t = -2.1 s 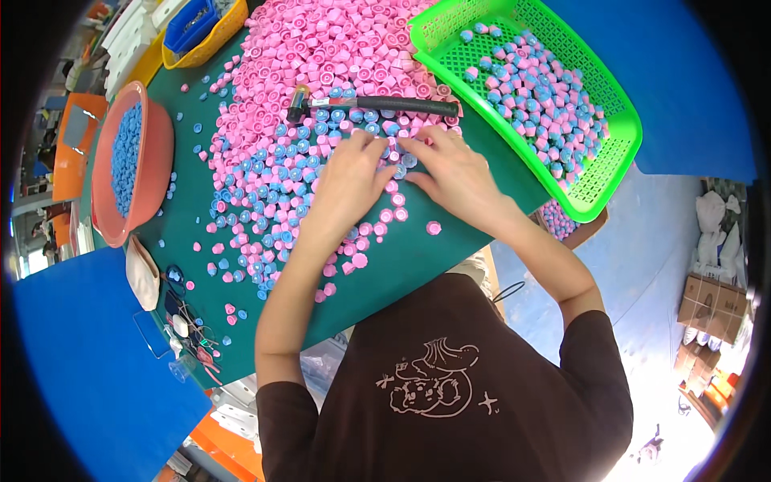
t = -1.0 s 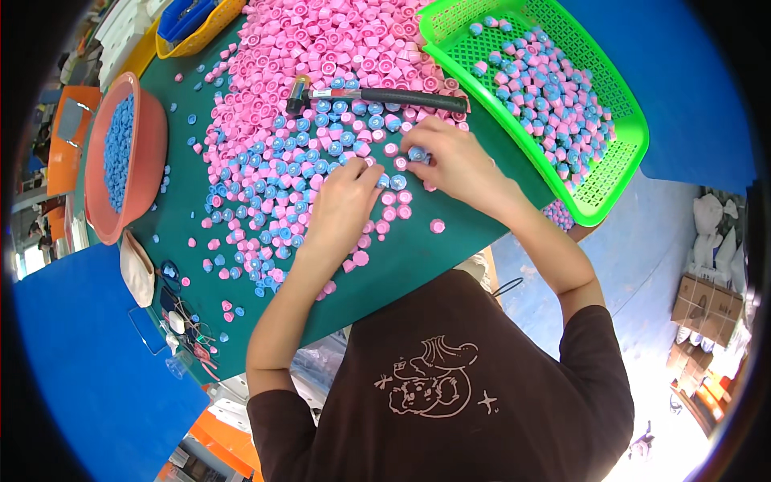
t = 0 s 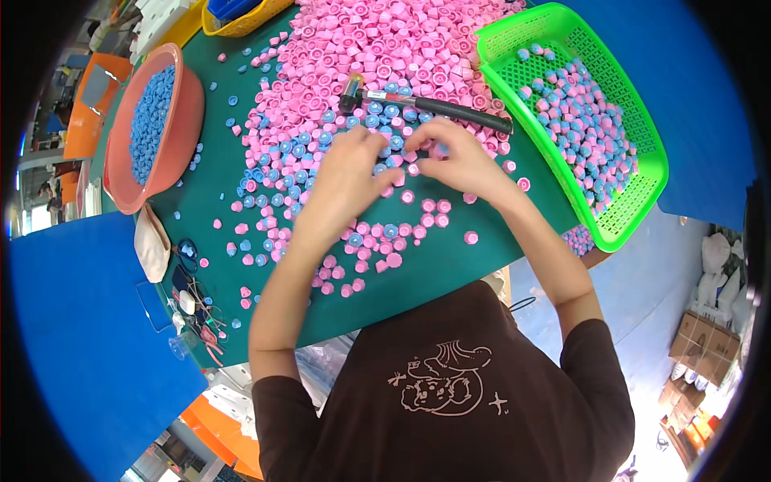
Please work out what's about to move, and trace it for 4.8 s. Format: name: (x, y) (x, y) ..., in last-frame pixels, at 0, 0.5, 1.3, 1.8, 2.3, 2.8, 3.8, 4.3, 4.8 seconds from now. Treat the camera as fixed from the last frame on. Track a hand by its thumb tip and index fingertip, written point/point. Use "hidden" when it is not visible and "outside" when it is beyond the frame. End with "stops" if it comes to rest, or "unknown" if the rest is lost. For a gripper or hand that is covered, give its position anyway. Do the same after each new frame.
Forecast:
handful of pink and blue toy cupcakes: hidden hidden (387, 170) (454, 60) hidden hidden hidden hidden hidden
handful of pink and blue toy cupcakes: hidden hidden hidden hidden hidden hidden (322, 191) (316, 178) (547, 103)
left hand: (393, 171)/(382, 141) (397, 183)/(389, 152) (392, 179)/(390, 160) (487, 65)/(477, 60) (388, 120)/(384, 105) (305, 183)/(296, 176) (315, 212)/(296, 179) (317, 197)/(301, 168) (525, 117)/(530, 86)
right hand: (421, 165)/(410, 141) (417, 164)/(403, 145) (426, 180)/(422, 158) (416, 171)/(417, 161) (583, 133)/(592, 114) (360, 172)/(351, 146) (357, 195)/(328, 163) (327, 195)/(302, 162) (532, 121)/(533, 72)

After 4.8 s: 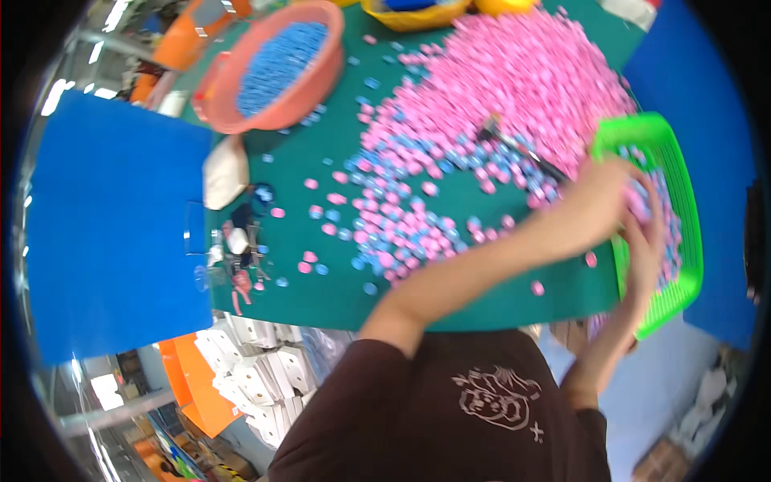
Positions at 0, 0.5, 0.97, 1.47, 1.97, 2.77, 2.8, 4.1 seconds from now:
handful of pink and blue toy cupcakes: hidden hidden hidden (424, 217) (625, 187) hidden hidden hidden
left hand: (620, 206)/(631, 183) (483, 165)/(480, 147) (413, 224)/(409, 210) (417, 234)/(411, 222) (377, 195)/(371, 188) (375, 193)/(365, 181) (374, 192)/(363, 181) (398, 192)/(394, 178)
right hand: (622, 211)/(635, 172) (615, 229)/(618, 214) (450, 235)/(440, 210) (429, 225)/(415, 207) (613, 177)/(610, 161) (400, 196)/(390, 169) (402, 198)/(393, 172) (447, 195)/(455, 174)

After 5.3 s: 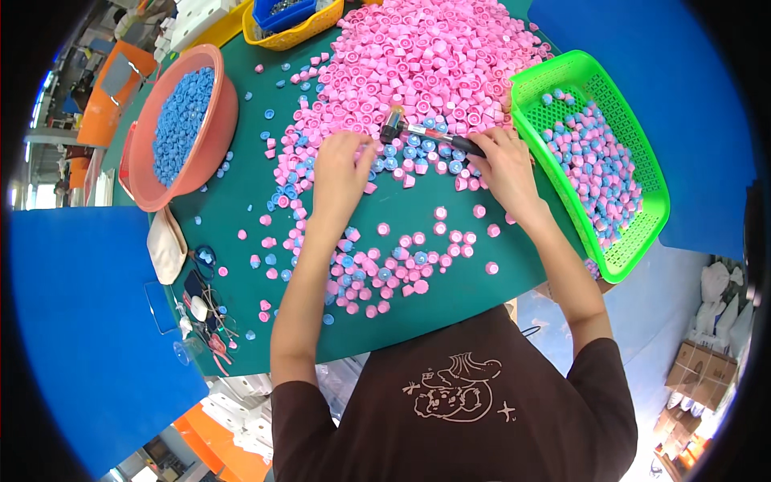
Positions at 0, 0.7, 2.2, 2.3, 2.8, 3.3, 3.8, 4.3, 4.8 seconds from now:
small hammer with black handle: (449, 140) (448, 85) stops
pink and blue toy cupcake: hidden hidden hidden hidden (434, 180) (427, 186) (449, 219) (446, 252) (450, 283)
small bunch of pink and blue toy cupcakes: hidden hidden hidden hidden (449, 180) (458, 182) (467, 240) (482, 256) (470, 287)
left hand: (382, 146)/(372, 138) (400, 163)/(402, 141) (459, 153)/(454, 145) (437, 180)/(435, 168) (433, 192)/(428, 165) (429, 192)/(415, 164) (452, 242)/(442, 199) (459, 281)/(447, 234) (451, 307)/(456, 261)
right hand: (477, 157)/(476, 134) (447, 136)/(429, 115) (529, 180)/(524, 163) (486, 179)/(477, 164) (444, 188)/(433, 169) (452, 169)/(438, 178) (461, 198)/(426, 227) (451, 262)/(439, 241) (465, 263)/(436, 279)

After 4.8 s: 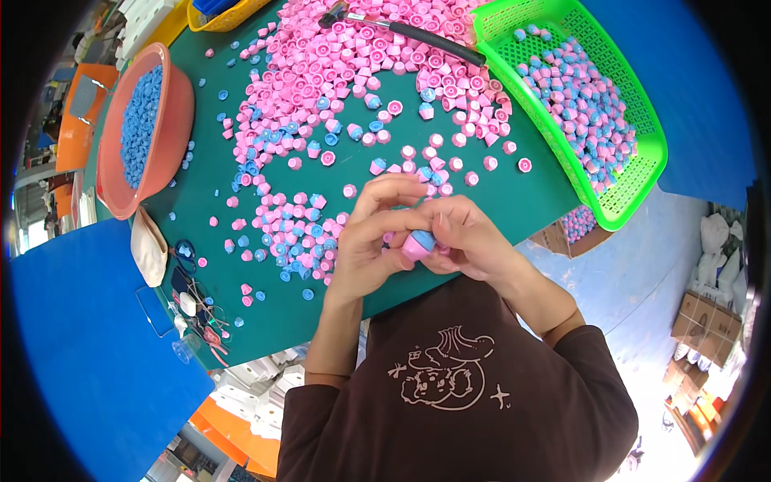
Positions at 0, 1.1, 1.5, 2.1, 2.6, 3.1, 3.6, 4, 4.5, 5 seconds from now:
pink and blue toy cupcake: (418, 245) (438, 239) (443, 245) (450, 245) hidden hidden hidden hidden hidden hidden
small bunch of pink and blue toy cupcakes: (442, 247) (464, 234) (468, 247) (473, 249) hidden hidden hidden hidden hidden hidden
handful of pink and blue toy cupcakes: hidden hidden hidden hidden hidden (356, 133) (304, 144) (337, 124) (566, 28) hidden
left hand: (422, 272)/(424, 218) (416, 224)/(435, 225) (428, 236)/(435, 235) (425, 230)/(437, 231) (369, 173)/(366, 158) (358, 143)/(349, 129) (330, 136)/(317, 129) (345, 129)/(334, 114) (586, 41)/(559, 37) (385, 188)/(376, 178)
right hand: (432, 219)/(403, 241) (422, 278)/(418, 216) (422, 274)/(423, 224) (427, 264)/(431, 224) (494, 162)/(496, 144) (433, 124)/(439, 109) (386, 106)/(391, 94) (543, 73)/(549, 52) (417, 105)/(414, 98) (449, 175)/(449, 153)

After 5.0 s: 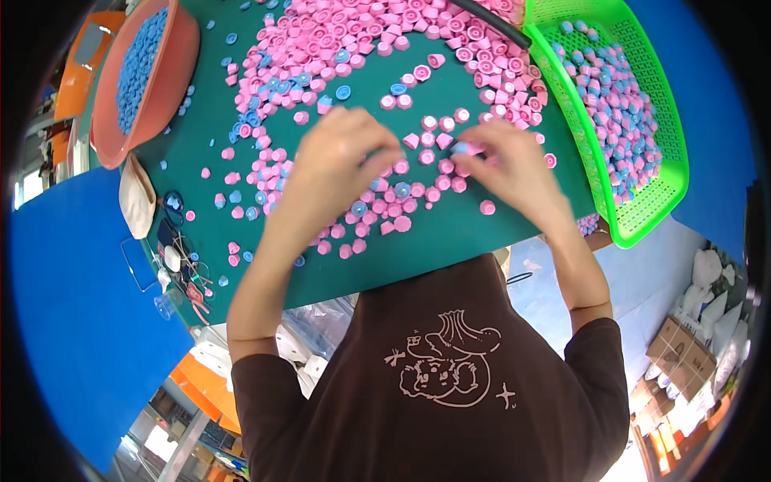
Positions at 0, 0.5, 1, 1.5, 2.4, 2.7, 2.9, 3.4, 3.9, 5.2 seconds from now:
handful of pink and blue toy cupcakes: hidden hidden hidden (243, 116) (268, 106) (279, 103) (287, 92) (227, 125) (264, 143) (210, 176)
handful of pink and blue toy cupcakes: hidden hidden hidden hidden (319, 72) (311, 69) (308, 62) (299, 74) hidden hidden
left hand: (399, 159)/(391, 147) (398, 199)/(395, 179) (420, 184)/(422, 165) (258, 103)/(257, 100) (282, 101)/(265, 87) (292, 107)/(273, 97) (297, 100)/(281, 92) (216, 101)/(236, 99) (272, 147)/(261, 136) (200, 164)/(217, 153)
right hand: (469, 155)/(472, 131) (467, 130)/(460, 117) (349, 66)/(353, 50) (319, 81)/(319, 68) (297, 90)/(297, 81) (293, 79)/(295, 73) (291, 76)/(287, 70) (275, 65)/(280, 69) (302, 108)/(292, 91) (291, 146)/(286, 128)

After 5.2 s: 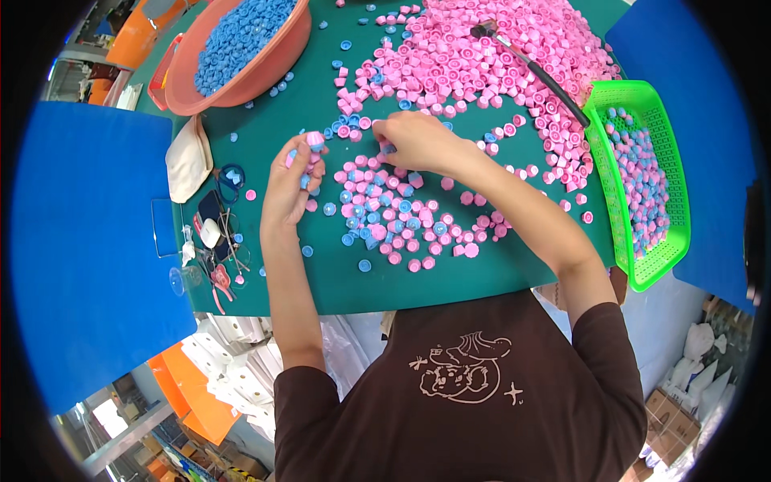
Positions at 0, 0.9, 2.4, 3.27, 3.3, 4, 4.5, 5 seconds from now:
handful of pink and blue toy cupcakes: hidden hidden hidden hidden hidden (352, 167) (321, 188) (362, 197)
pink and blue toy cupcake: hidden hidden hidden hidden hidden hidden (475, 126) (457, 201)
left hand: (304, 139)/(320, 137) (673, 179)/(660, 145) (382, 196)/(367, 170) (674, 162)/(675, 162) (673, 170)/(672, 166) (358, 173)/(351, 158) (338, 179)/(343, 172) (381, 204)/(374, 195)
right hand: (386, 157)/(385, 141) (673, 200)/(681, 189) (391, 185)/(374, 169) (677, 180)/(679, 170) (675, 187)/(678, 177) (373, 193)/(375, 178) (446, 134)/(449, 124) (427, 207)/(425, 197)

